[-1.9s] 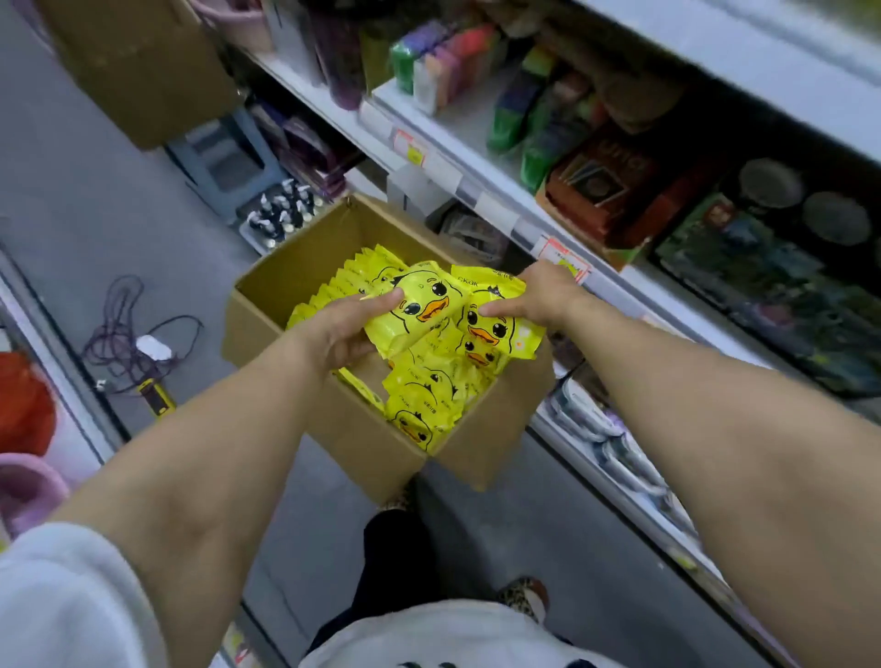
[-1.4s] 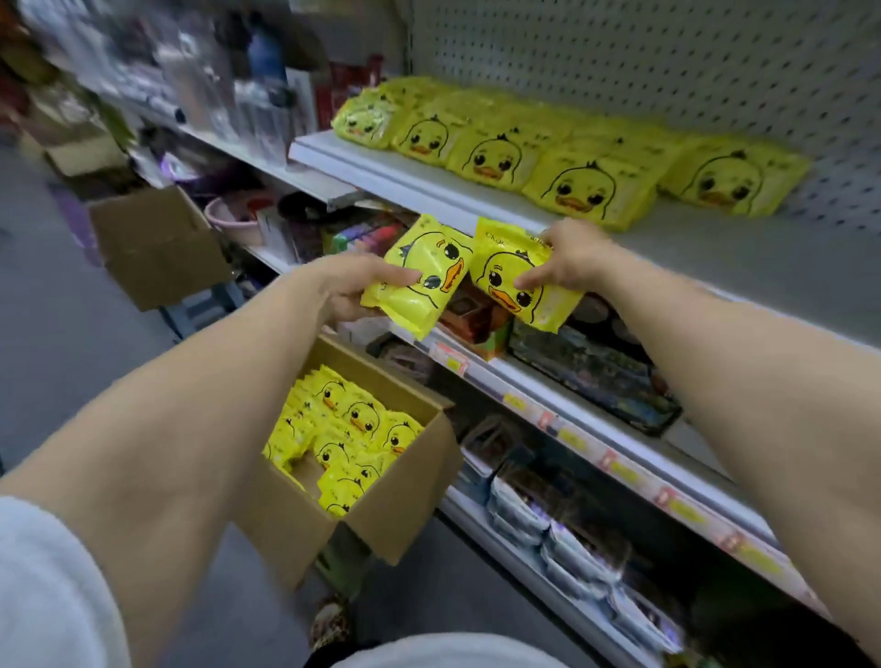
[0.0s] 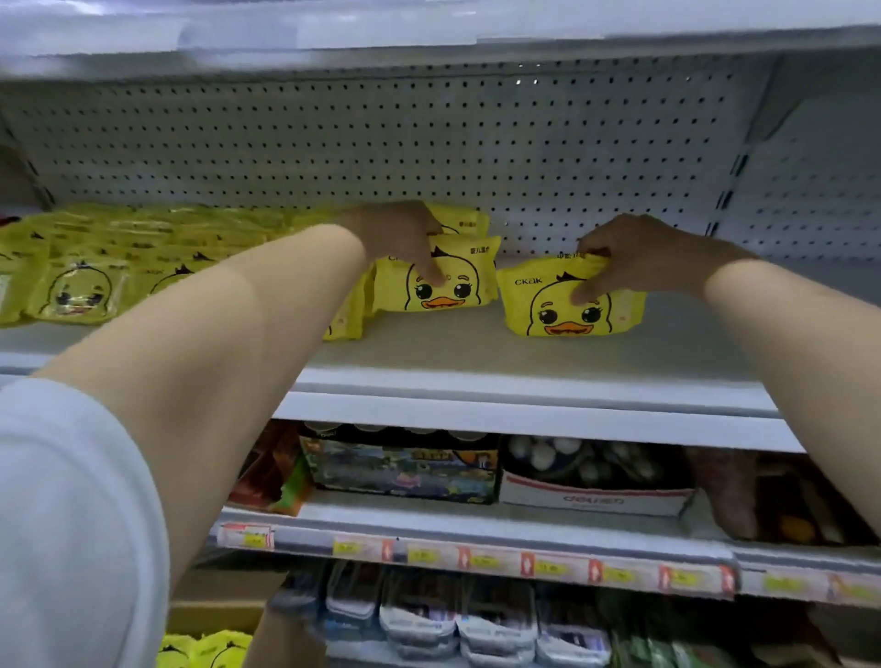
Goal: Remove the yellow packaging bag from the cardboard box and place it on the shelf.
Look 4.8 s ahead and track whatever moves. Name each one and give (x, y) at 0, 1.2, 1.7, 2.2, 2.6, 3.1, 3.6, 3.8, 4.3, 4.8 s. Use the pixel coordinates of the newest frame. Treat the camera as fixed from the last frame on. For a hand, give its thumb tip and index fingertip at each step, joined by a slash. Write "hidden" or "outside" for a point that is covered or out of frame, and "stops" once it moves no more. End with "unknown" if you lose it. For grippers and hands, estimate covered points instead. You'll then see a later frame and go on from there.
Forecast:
yellow duck wipes pack: (435, 277) (436, 219) (436, 219) (436, 219) (436, 219) (436, 219) (436, 219) (436, 219) hidden hidden
yellow duck wipes pack: (570, 299) (500, 278) (480, 275) (478, 275) (478, 277) (475, 280) (447, 273) (448, 272) (442, 263) (434, 257)
left hand: (446, 287)/(435, 263) (478, 225)/(466, 214) (454, 251)/(454, 232) (450, 259)/(447, 241) (449, 247)/(447, 245) (448, 245)/(449, 245) (423, 239)/(414, 226) (427, 280)/(421, 233) (421, 273)/(407, 202) (414, 262)/(384, 202)
right hand: (571, 305)/(580, 281) (489, 275)/(500, 253) (511, 256)/(519, 246) (509, 252)/(511, 244) (514, 244)/(514, 247) (499, 247)/(505, 251) (463, 268)/(472, 239) (460, 285)/(472, 235) (457, 275)/(475, 224) (457, 261)/(463, 193)

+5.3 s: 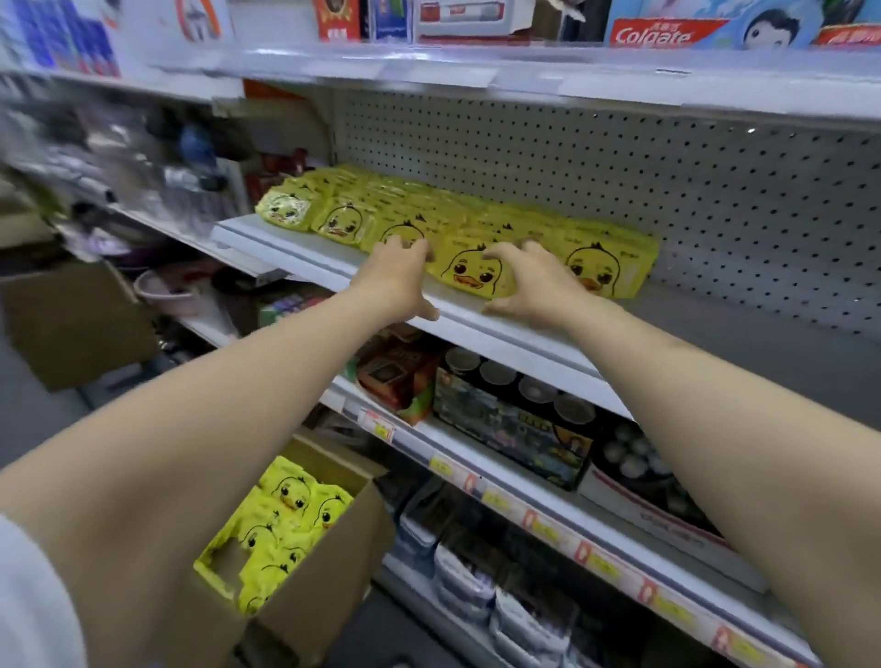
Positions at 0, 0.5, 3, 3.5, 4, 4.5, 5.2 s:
yellow duck wipes pack: hidden hidden (214, 575) (209, 554) (234, 506) (313, 419) (553, 282)
yellow duck wipes pack: hidden hidden (243, 549) (258, 544) (300, 509) (388, 405) (649, 334)
left hand: (438, 315)/(426, 259) (272, 392)/(255, 339) (210, 569)/(213, 570) (231, 548)/(224, 554) (257, 487)/(242, 506) (318, 434)/(324, 422) (560, 292)/(550, 266)
right hand: (480, 311)/(484, 253) (320, 375)/(315, 323) (242, 555)/(278, 539) (276, 534)/(291, 528) (304, 506)/(320, 499) (403, 420)/(403, 416) (673, 326)/(672, 310)

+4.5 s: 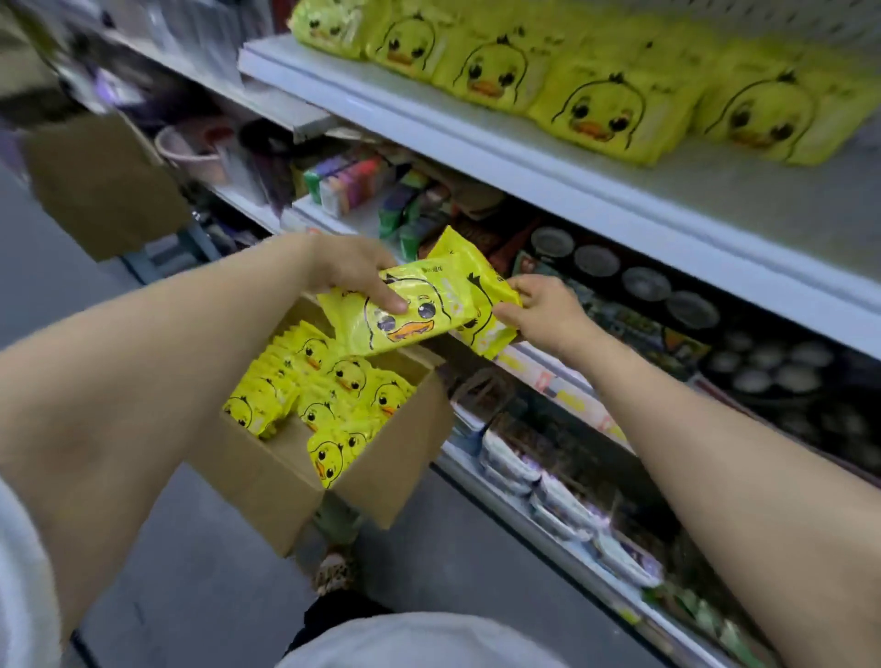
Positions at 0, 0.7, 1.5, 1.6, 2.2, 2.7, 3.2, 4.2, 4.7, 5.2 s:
yellow duck wipes pack: (402, 306) (747, 137) (779, 120) (782, 119) (818, 60) stops
yellow duck wipes pack: (476, 292) (865, 215) outside outside (846, 197) (837, 202) (800, 201) (758, 134) (757, 142) (759, 134)
left hand: (402, 322)/(405, 309) (775, 137)/(744, 99) (788, 129)/(802, 96) (787, 129)/(804, 94) outside (833, 164)/(838, 134) (800, 151)/(787, 132) (764, 91)/(768, 74) (766, 87)/(757, 81) (771, 90)/(763, 71)
right hand: (494, 311)/(494, 307) outside outside outside outside outside (868, 154)/(880, 164) (795, 103)/(823, 83) (828, 103)/(839, 117) (837, 102)/(877, 79)

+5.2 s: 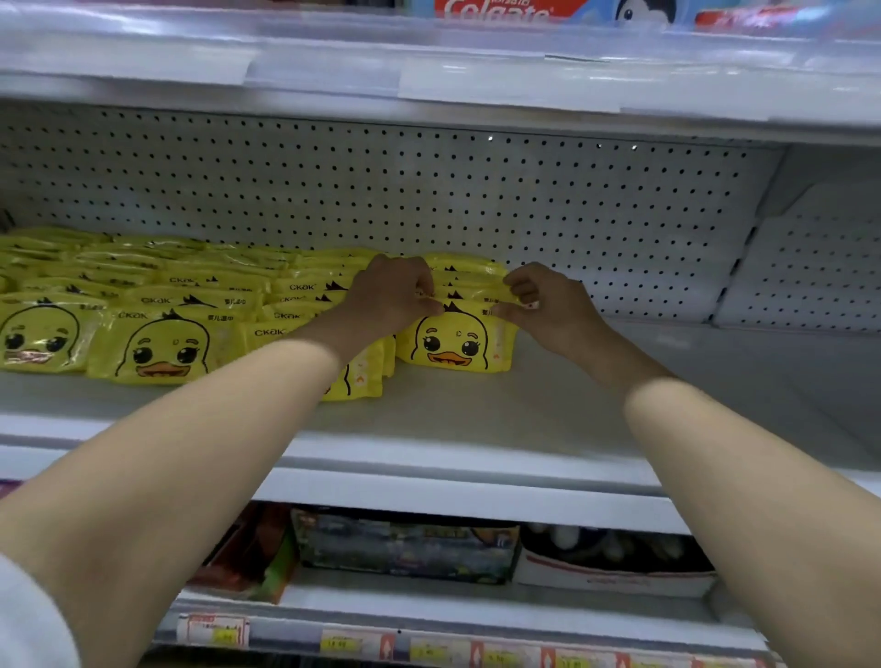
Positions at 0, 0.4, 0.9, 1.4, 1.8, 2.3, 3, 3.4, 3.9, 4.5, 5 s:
yellow duck wipes pack: hidden hidden hidden outside outside outside outside outside outside (209, 628) (449, 418)
yellow duck wipes pack: hidden hidden outside outside outside outside outside outside outside (418, 657) (590, 529)
left hand: (443, 308)/(431, 294) (437, 325)/(411, 282) (202, 646)/(141, 539) outside outside outside outside outside outside (194, 666)/(209, 596) (455, 418)/(405, 353)
right hand: (491, 310)/(506, 286) (490, 332)/(493, 279) (296, 598)/(263, 484) outside outside outside outside outside outside outside/(435, 617) (594, 536)/(590, 487)

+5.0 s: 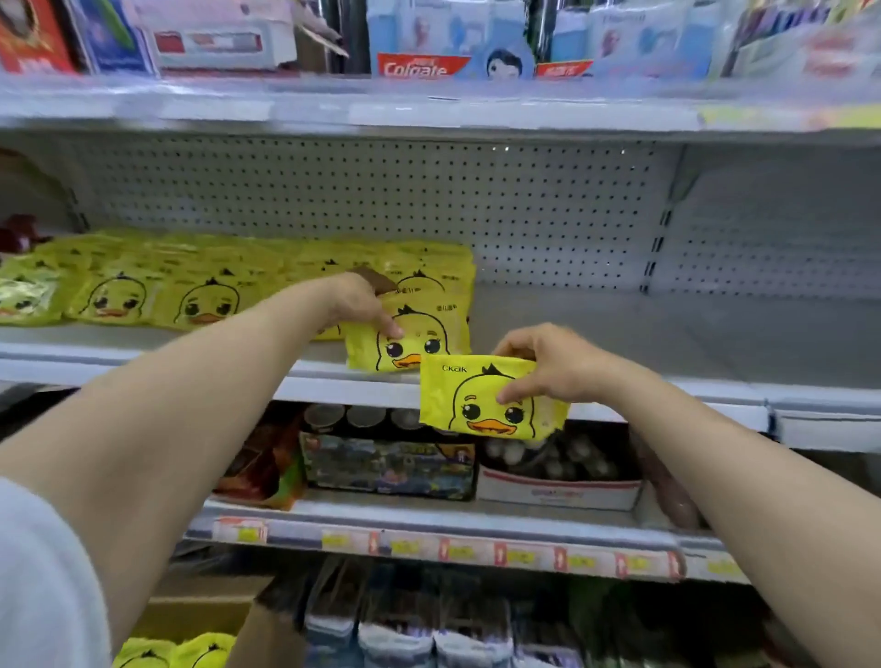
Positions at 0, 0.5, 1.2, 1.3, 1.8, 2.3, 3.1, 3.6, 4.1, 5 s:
yellow duck wipes pack: (406, 339) (420, 304) (405, 283) (412, 283) (422, 284) (422, 288) hidden hidden hidden hidden
yellow duck wipes pack: (491, 397) (469, 344) (407, 319) stops
left hand: (407, 334)/(379, 299) (416, 308)/(419, 270) (404, 264)/(401, 264) (405, 273)/(405, 271) (409, 279)/(407, 275) (410, 274)/(401, 273) (191, 465)/(167, 403) outside outside outside
right hand: (495, 402)/(494, 373) (472, 344)/(476, 319) (417, 303)/(421, 279) (435, 287)/(441, 272) (454, 285)/(458, 283) (459, 277)/(463, 275) (298, 434)/(264, 374) (83, 616)/(25, 563) outside/(44, 661) outside

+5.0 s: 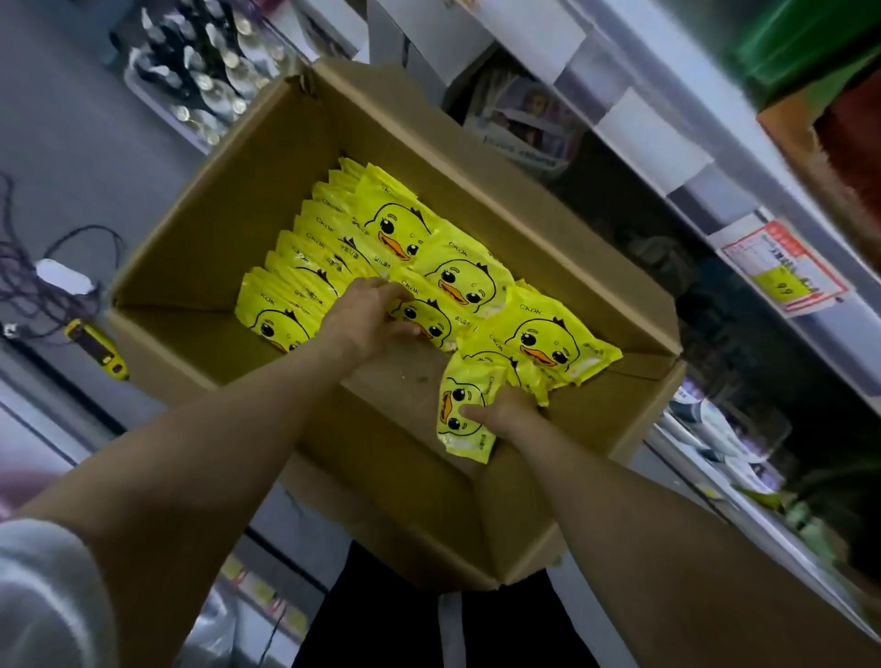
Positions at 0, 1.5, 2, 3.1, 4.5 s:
yellow duck wipes pack: (424, 317) (427, 326) (406, 323) outside hidden
yellow duck wipes pack: (468, 409) (444, 404) (444, 411) outside hidden
left hand: (416, 331)/(407, 298) (422, 312)/(421, 302) (385, 294)/(367, 286) outside unknown
right hand: (461, 403)/(498, 401) (440, 416)/(457, 401) (447, 409)/(472, 390) outside unknown

